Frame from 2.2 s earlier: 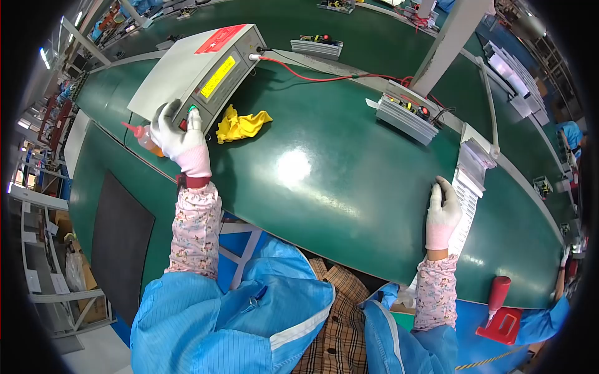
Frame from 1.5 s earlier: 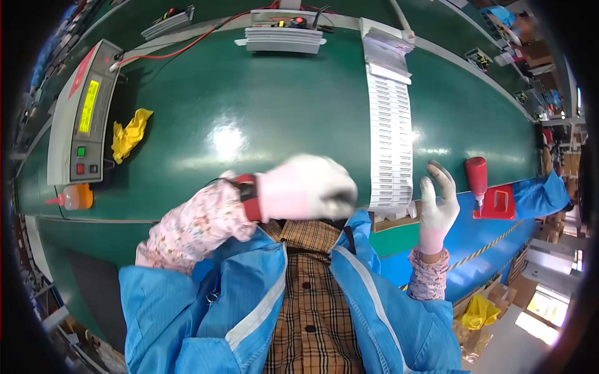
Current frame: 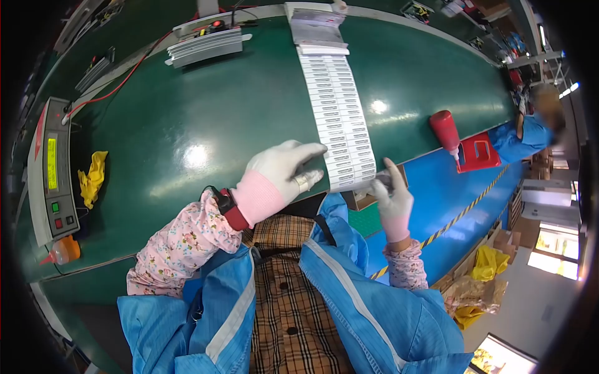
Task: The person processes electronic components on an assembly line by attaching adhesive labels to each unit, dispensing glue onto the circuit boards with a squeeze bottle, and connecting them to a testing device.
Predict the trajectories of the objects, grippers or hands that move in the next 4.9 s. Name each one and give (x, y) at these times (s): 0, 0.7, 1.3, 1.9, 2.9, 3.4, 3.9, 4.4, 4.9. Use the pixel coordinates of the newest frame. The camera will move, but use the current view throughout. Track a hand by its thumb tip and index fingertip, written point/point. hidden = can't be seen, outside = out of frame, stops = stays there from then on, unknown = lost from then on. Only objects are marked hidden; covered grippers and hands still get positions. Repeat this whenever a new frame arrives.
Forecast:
long white strip of barcode labels: (338, 120) (344, 116) (340, 113) (338, 93) stops
small white barcode label: hidden hidden (377, 65) (362, 31) (375, 34) (375, 34) (371, 36) (367, 37) (361, 44)
left hand: (313, 173)/(317, 152) (344, 178)/(348, 162) (343, 161)/(342, 140) (343, 162)/(342, 141) (341, 158)/(342, 141) (340, 156)/(337, 141) stops
right hand: (382, 180)/(389, 166) (385, 179)/(388, 169) (388, 84)/(387, 76) (344, 61)/(364, 40) (367, 56)/(379, 43) (369, 54)/(378, 44) (371, 52)/(377, 45) (372, 51)/(374, 46) (371, 52)/(368, 50)

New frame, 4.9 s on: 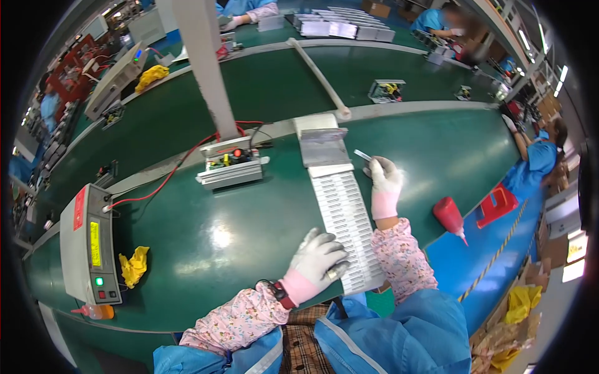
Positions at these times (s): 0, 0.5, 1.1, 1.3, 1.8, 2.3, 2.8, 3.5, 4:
circuit board in aluminium housing: (387, 92) (380, 89) (379, 82) (360, 85) (246, 247) (269, 243) (268, 243) (267, 245) (277, 217)
small white barcode label: (363, 155) (379, 78) (388, 57) (378, 72) (339, 130) (277, 222) (276, 223) (274, 226) hidden
left hand: (345, 268)/(345, 254) (346, 267)/(345, 256) (344, 265)/(343, 252) (344, 263)/(343, 249) (247, 235)/(236, 223) (255, 229)/(257, 222) (261, 230)/(259, 224) (253, 227)/(249, 219) (272, 239)/(266, 218)
right hand: (372, 163)/(370, 159) (380, 100)/(383, 80) (389, 84)/(388, 65) (377, 86)/(392, 52) (267, 239)/(239, 209) (287, 214)/(290, 216) (284, 214)/(290, 215) (317, 221)/(310, 201) (303, 214)/(305, 190)

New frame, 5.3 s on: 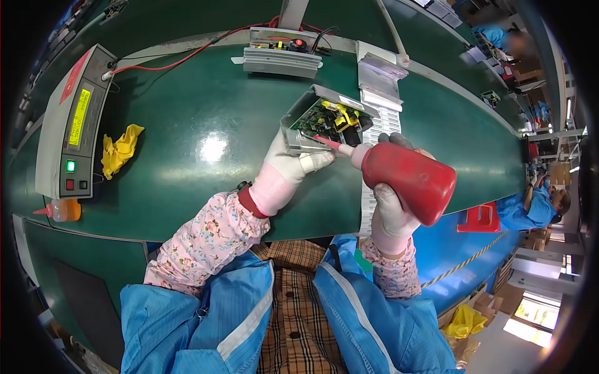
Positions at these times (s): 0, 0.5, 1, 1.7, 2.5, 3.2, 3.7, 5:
red squeeze glue bottle: (402, 178) (404, 176) (441, 182) (416, 180) (463, 189) (455, 196) (437, 207) (444, 162)
circuit board in aluminium housing: (328, 121) (329, 123) (321, 116) (323, 118) (318, 141) (322, 141) (319, 133) (312, 169)
left hand: (324, 161)/(323, 137) (327, 161)/(322, 134) (324, 147)/(320, 118) (323, 144)/(321, 121) (309, 195)/(322, 140) (310, 188)/(322, 142) (308, 168)/(326, 133) (294, 124)/(326, 142)
right hand: (367, 189)/(415, 151) (370, 185)/(418, 151) (447, 193)/(442, 160) (396, 187)/(427, 161) (475, 205)/(466, 162) (431, 201)/(469, 175) (396, 206)/(455, 186) (432, 175)/(440, 135)

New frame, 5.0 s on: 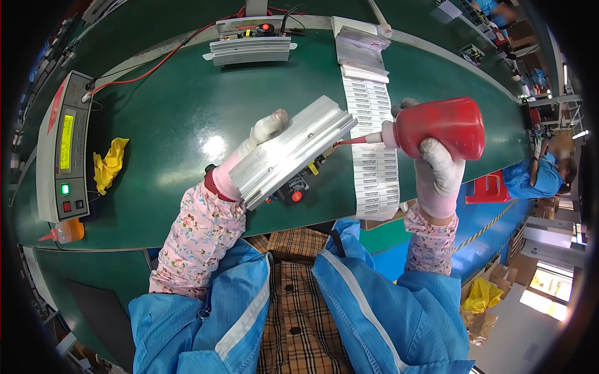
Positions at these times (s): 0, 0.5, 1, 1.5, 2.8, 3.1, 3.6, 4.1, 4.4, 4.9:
red squeeze glue bottle: (433, 129) (440, 117) (463, 165) (464, 171) stops
circuit board in aluminium housing: (250, 45) (250, 45) (250, 45) (254, 42) (130, 39) stops
circuit board in aluminium housing: (294, 154) (298, 162) (298, 142) (292, 148) (292, 148) (286, 136) (277, 114) (278, 114) stops
black test lead with clip: (285, 21) (285, 21) (285, 21) (285, 21) (317, 33) (318, 45) (326, 78) (322, 83) (322, 81) (317, 80)
left hand: (265, 110)/(307, 124) (283, 124)/(304, 131) (285, 124)/(277, 116) (263, 46)/(249, 21) (239, 107)/(243, 74) (261, 155)/(261, 143) (273, 145)/(267, 132) unknown
right hand: (422, 146)/(427, 100) (441, 118)/(440, 102) (461, 175)/(471, 167) (307, 37)/(311, 34) (308, 70)/(310, 68) (308, 77)/(310, 73) (312, 103)/(316, 105) (311, 102)/(319, 109) stops

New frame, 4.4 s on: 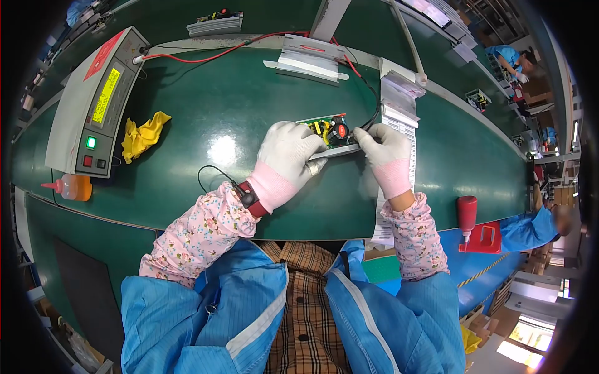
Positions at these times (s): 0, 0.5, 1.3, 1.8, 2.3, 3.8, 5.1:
long white strip of barcode labels: (409, 168) (409, 168) (409, 168) (409, 168) (409, 168) (422, 192) (414, 159)
circuit board in aluminium housing: (328, 136) (329, 136) (321, 63) (314, 66) stops
circuit board in aluminium housing: (477, 99) (477, 99) (477, 99) (477, 99) (477, 99) (477, 99) (471, 83)
black test lead with clip: (373, 117) (369, 114) hidden hidden hidden (351, 53) (351, 53)
left hand: (321, 161)/(321, 148) (322, 161)/(322, 148) (299, 67)/(302, 46) (92, 147)/(73, 140) (201, 136)/(184, 117) (402, 233)/(400, 231) (392, 222)/(391, 212)
right hand: (360, 132)/(363, 139) (356, 132)/(361, 140) (364, 134)/(363, 124) (364, 134)/(364, 124) (413, 191)/(421, 178) (406, 239)/(418, 223) (456, 96)/(469, 87)

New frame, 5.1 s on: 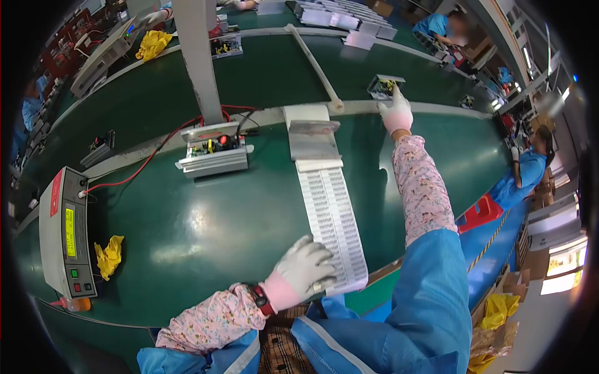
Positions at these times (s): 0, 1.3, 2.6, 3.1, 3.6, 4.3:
circuit board in aluminium housing: (385, 88) (224, 265) (246, 264) hidden hidden (263, 238)
small white barcode label: hidden (216, 197) (271, 230) (270, 231) (268, 231) hidden
left hand: (333, 280)/(331, 269) (236, 236)/(225, 222) (253, 237)/(250, 228) unknown
right hand: (381, 104)/(393, 86) (265, 243)/(237, 200) (287, 227)/(291, 219) (285, 236)/(278, 219) (286, 236)/(276, 222) (302, 228)/(310, 196)

